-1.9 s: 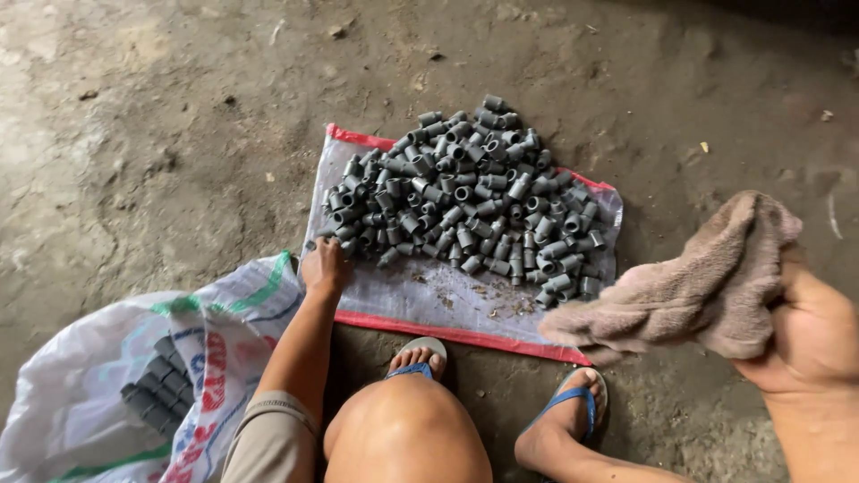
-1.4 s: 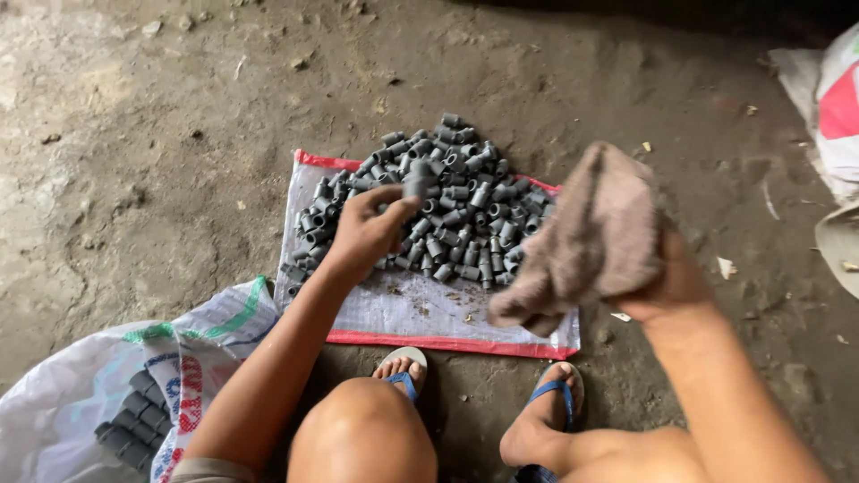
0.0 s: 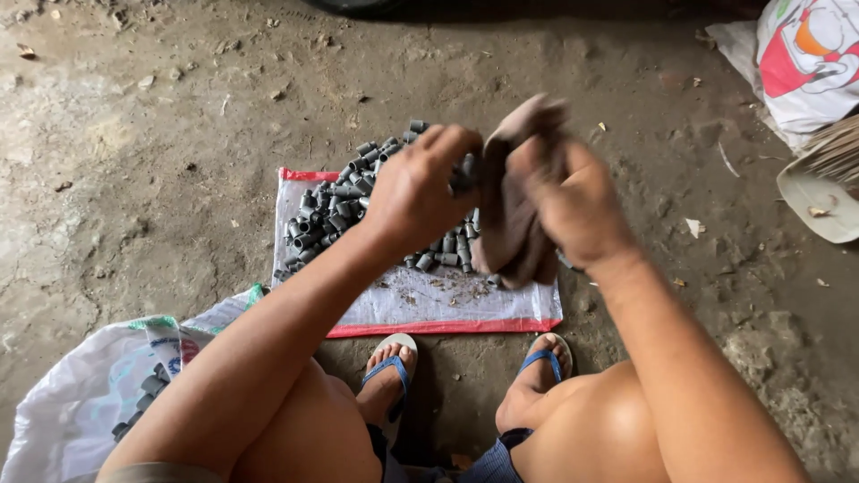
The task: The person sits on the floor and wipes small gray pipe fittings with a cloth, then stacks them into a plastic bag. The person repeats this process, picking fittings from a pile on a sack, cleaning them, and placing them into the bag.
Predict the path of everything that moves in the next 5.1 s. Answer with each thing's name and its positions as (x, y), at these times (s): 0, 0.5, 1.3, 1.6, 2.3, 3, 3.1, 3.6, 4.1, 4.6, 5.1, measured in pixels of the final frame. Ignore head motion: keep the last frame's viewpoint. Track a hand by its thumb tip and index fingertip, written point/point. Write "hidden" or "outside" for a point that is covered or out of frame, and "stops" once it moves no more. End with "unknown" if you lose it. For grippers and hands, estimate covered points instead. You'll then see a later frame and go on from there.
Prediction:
pinkish-brown cloth: (518, 195) (513, 198) (502, 214) (498, 207) (420, 259) (504, 230) (502, 228) (474, 210) (476, 180) (497, 246) (500, 250)
stack of gray pipe fittings: (464, 172) (480, 138) (475, 162) hidden hidden (279, 280) (280, 280) (303, 225) (428, 135) (436, 172) (455, 188)
left hand: (483, 186)/(477, 145) (473, 136)/(489, 128) (489, 157)/(481, 195) (480, 153)/(484, 201) (393, 126)/(400, 127) (287, 293)/(285, 289) (286, 292)/(284, 291) (335, 220)/(316, 241) (453, 143)/(446, 151) (467, 181)/(471, 175) (482, 179)/(488, 165)
right hand: (515, 150)/(512, 166) (490, 177)/(511, 166) (471, 191)/(490, 163) (476, 177)/(516, 156) (445, 251)/(442, 248) (524, 198)/(505, 193) (525, 196)/(506, 190) (497, 185)/(478, 178) (470, 169)/(493, 179) (507, 165)/(506, 219) (493, 200)/(491, 190)

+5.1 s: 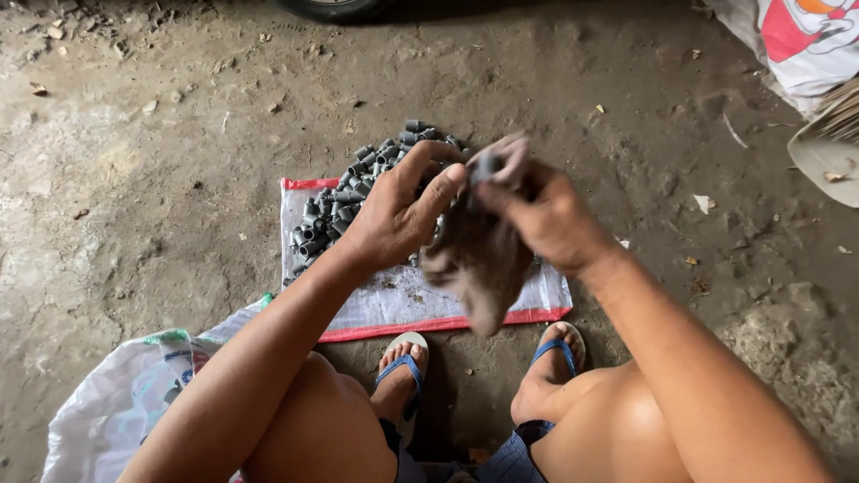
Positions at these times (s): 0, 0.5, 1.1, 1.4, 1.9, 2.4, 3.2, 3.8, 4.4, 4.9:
pinkish-brown cloth: (486, 239) (492, 217) (487, 220) (467, 227) (479, 231) (531, 228) (500, 216) (434, 181) (512, 241) (502, 243)
stack of gray pipe fittings: (436, 181) (464, 194) (444, 184) (444, 186) (370, 145) (287, 270) (333, 267) (396, 202) (433, 170) (451, 165)
gray pipe fitting: (483, 170) (495, 154) (483, 157) (469, 153) (377, 131) hidden hidden hidden hidden hidden
gray pipe fitting: hidden hidden hidden hidden hidden hidden hidden hidden (491, 172) (514, 165)
left hand: (461, 170)/(468, 156) (494, 205)/(478, 139) (475, 198)/(456, 160) (469, 195)/(452, 154) (387, 157)/(377, 155) (291, 264)/(283, 257) (347, 260)/(335, 253) (418, 159)/(425, 132) (477, 158)/(445, 117) (492, 165)/(467, 123)
right hand: (473, 190)/(473, 180) (504, 135)/(484, 146) (494, 138)/(487, 146) (465, 131)/(464, 146) (470, 190)/(465, 182) (526, 200)/(519, 192) (502, 184)/(488, 182) (436, 197)/(422, 131) (498, 132)/(498, 140) (522, 137)/(483, 164)

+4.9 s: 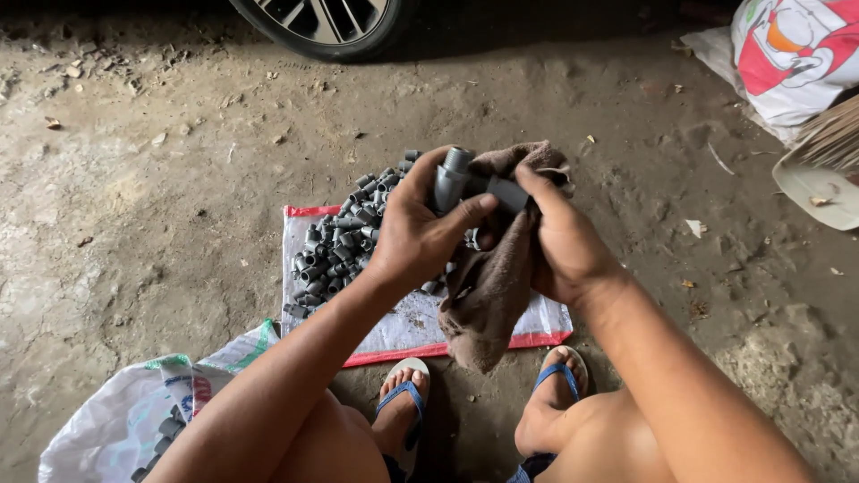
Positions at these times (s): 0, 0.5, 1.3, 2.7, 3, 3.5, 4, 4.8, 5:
pinkish-brown cloth: (497, 268) (495, 254) (478, 211) (491, 248) (498, 236) (468, 232) (534, 244) (634, 267) (577, 238)
stack of gray pipe fittings: (447, 195) (448, 196) (414, 209) (445, 199) (455, 215) (430, 215) (293, 258) (296, 329) (293, 323)
gray pipe fitting: (506, 195) hidden hidden (491, 195) (484, 194) (437, 156) hidden hidden hidden
left hand: (485, 195)/(461, 156) (494, 198)/(472, 165) (452, 182)/(445, 184) (471, 198)/(457, 202) (484, 225)/(467, 195) (435, 167)/(455, 195) (277, 221)/(292, 230) (298, 304)/(274, 319) (298, 304)/(276, 314)
right hand: (513, 168)/(477, 194) (496, 169)/(492, 189) (454, 203)/(461, 179) (479, 194)/(480, 175) (475, 196)/(484, 182) (446, 217)/(457, 190) (526, 225)/(511, 211) (636, 248)/(620, 250) (572, 221)/(561, 217)

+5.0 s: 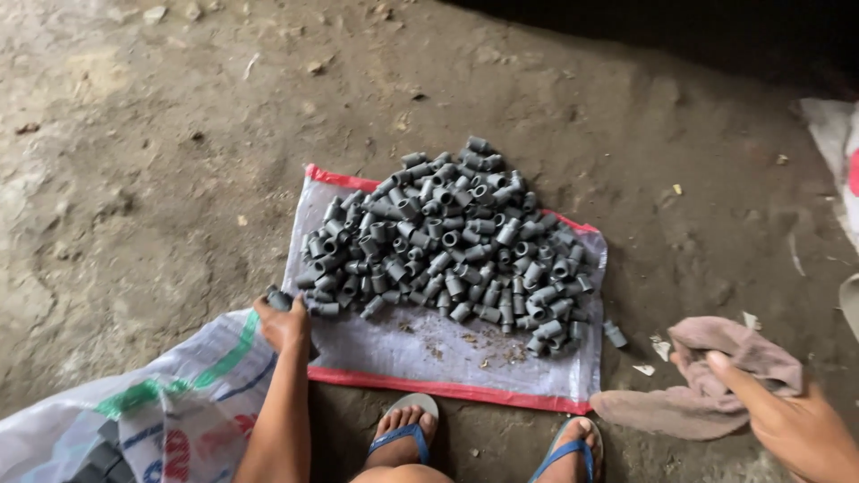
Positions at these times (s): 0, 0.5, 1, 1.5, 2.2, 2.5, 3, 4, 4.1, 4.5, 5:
pinkish-brown cloth: (711, 380) (611, 363) (656, 393) (707, 469) (756, 480) (678, 423) (727, 460) (669, 460) (671, 470) (646, 452) (652, 431)
stack of gray pipe fittings: (289, 315) (490, 313) (552, 349) (596, 399) (574, 373) (587, 390) (554, 363) (489, 272) (481, 262) (569, 295) (639, 274)
gray pipe fitting: hidden hidden hidden (699, 369) (672, 337) (683, 370) (713, 408) (656, 382) (654, 391) (668, 367) (711, 370)
left hand: (299, 295)/(269, 299) (536, 279)/(504, 249) (639, 308)/(596, 293) (689, 365)/(646, 366) (649, 328)/(623, 331) (666, 342)/(637, 344) (606, 277)/(590, 308) (427, 189)/(474, 219) (410, 186)/(462, 213) (464, 206)/(496, 205) (636, 267)/(658, 226)
right hand: (714, 358)/(689, 337) (696, 333)/(629, 267) (646, 359)/(657, 305) (722, 359)/(692, 396) outside/(722, 308) (726, 351)/(679, 328) (726, 392)/(693, 381) (687, 380)/(699, 392) (684, 390)/(695, 421) (685, 384)/(695, 408) (736, 364)/(676, 327)

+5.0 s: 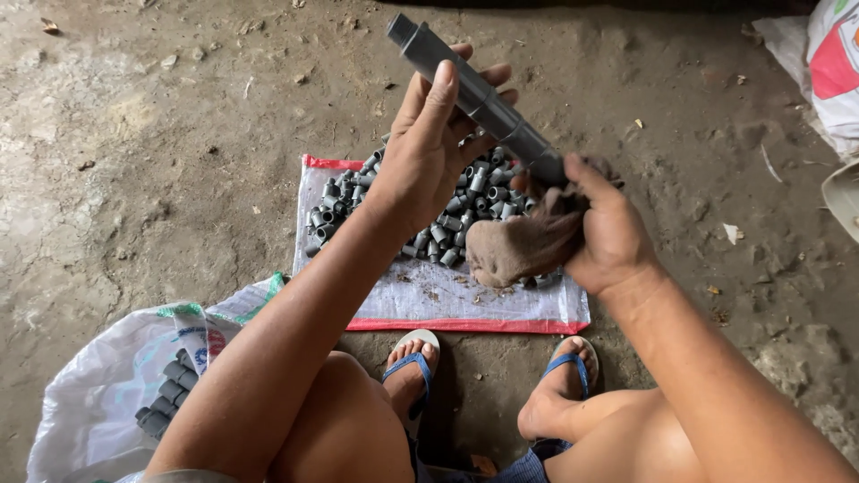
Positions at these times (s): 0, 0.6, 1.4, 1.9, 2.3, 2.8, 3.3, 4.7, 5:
pinkish-brown cloth: (534, 235) (492, 252) (555, 254) (270, 321) (269, 315) (277, 326) (286, 323) (285, 311) (290, 313)
stack of gray pipe fittings: (476, 101) (409, 110) outside (171, 375) (204, 349) (241, 357) (242, 371) (264, 367) (260, 367)
white woven plastic bag: (141, 378) (141, 378) (141, 378) (121, 420) (134, 410) (130, 414) (139, 410) (124, 397) (128, 399)
gray pipe fitting: (544, 161) (455, 185) outside hidden hidden hidden hidden hidden hidden
left hand: (443, 74)/(468, 56) (358, 48)/(405, 44) (97, 439)/(138, 433) (168, 374)/(177, 374) (204, 345)/(213, 352) (243, 326)/(236, 330) (277, 366)/(236, 345) (313, 352)/(290, 341) (312, 351)/(285, 331)
right hand: (568, 159)/(541, 156) (473, 225)/(458, 221) (524, 236)/(526, 250) (223, 333)/(270, 326) (257, 348)/(272, 344) (260, 347)/(271, 350) (267, 352)/(274, 355) (269, 339)/(289, 339) (276, 344)/(294, 339)

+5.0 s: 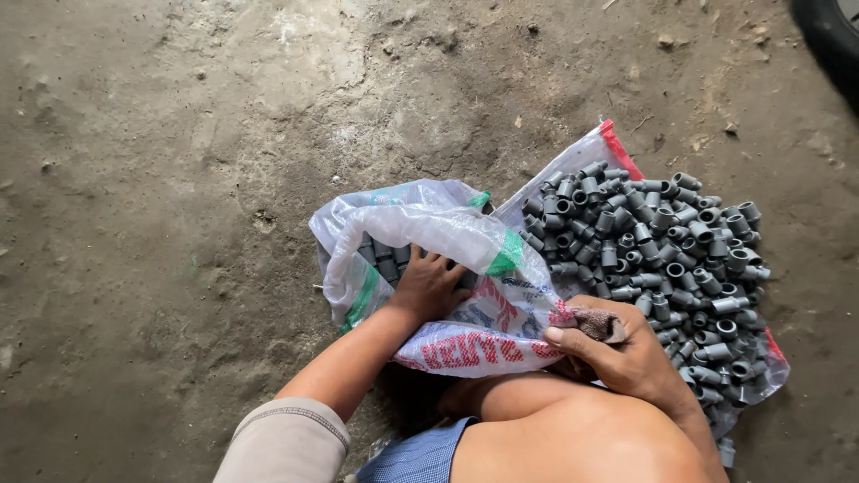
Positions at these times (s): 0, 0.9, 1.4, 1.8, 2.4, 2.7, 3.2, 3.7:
stack of gray pipe fittings: (424, 264) (405, 259) (408, 258) (409, 261) (412, 263) stops
white woven plastic bag: (438, 275) (448, 289) (445, 285) (445, 285) (447, 282) (445, 283) (447, 290) (420, 294)
left hand: (471, 296)/(468, 259) (427, 290)/(415, 240) (444, 287)/(438, 248) (450, 285)/(440, 244) (450, 305)/(448, 246) (448, 297)/(447, 249) (434, 325)/(434, 278) (397, 342)/(389, 310)
right hand: (549, 333)/(571, 348) (555, 316)/(562, 335) (559, 306)/(565, 321) (560, 306)/(564, 322) (554, 316)/(560, 328) (550, 316)/(557, 330) (555, 327)/(563, 338) (550, 340)/(560, 343)

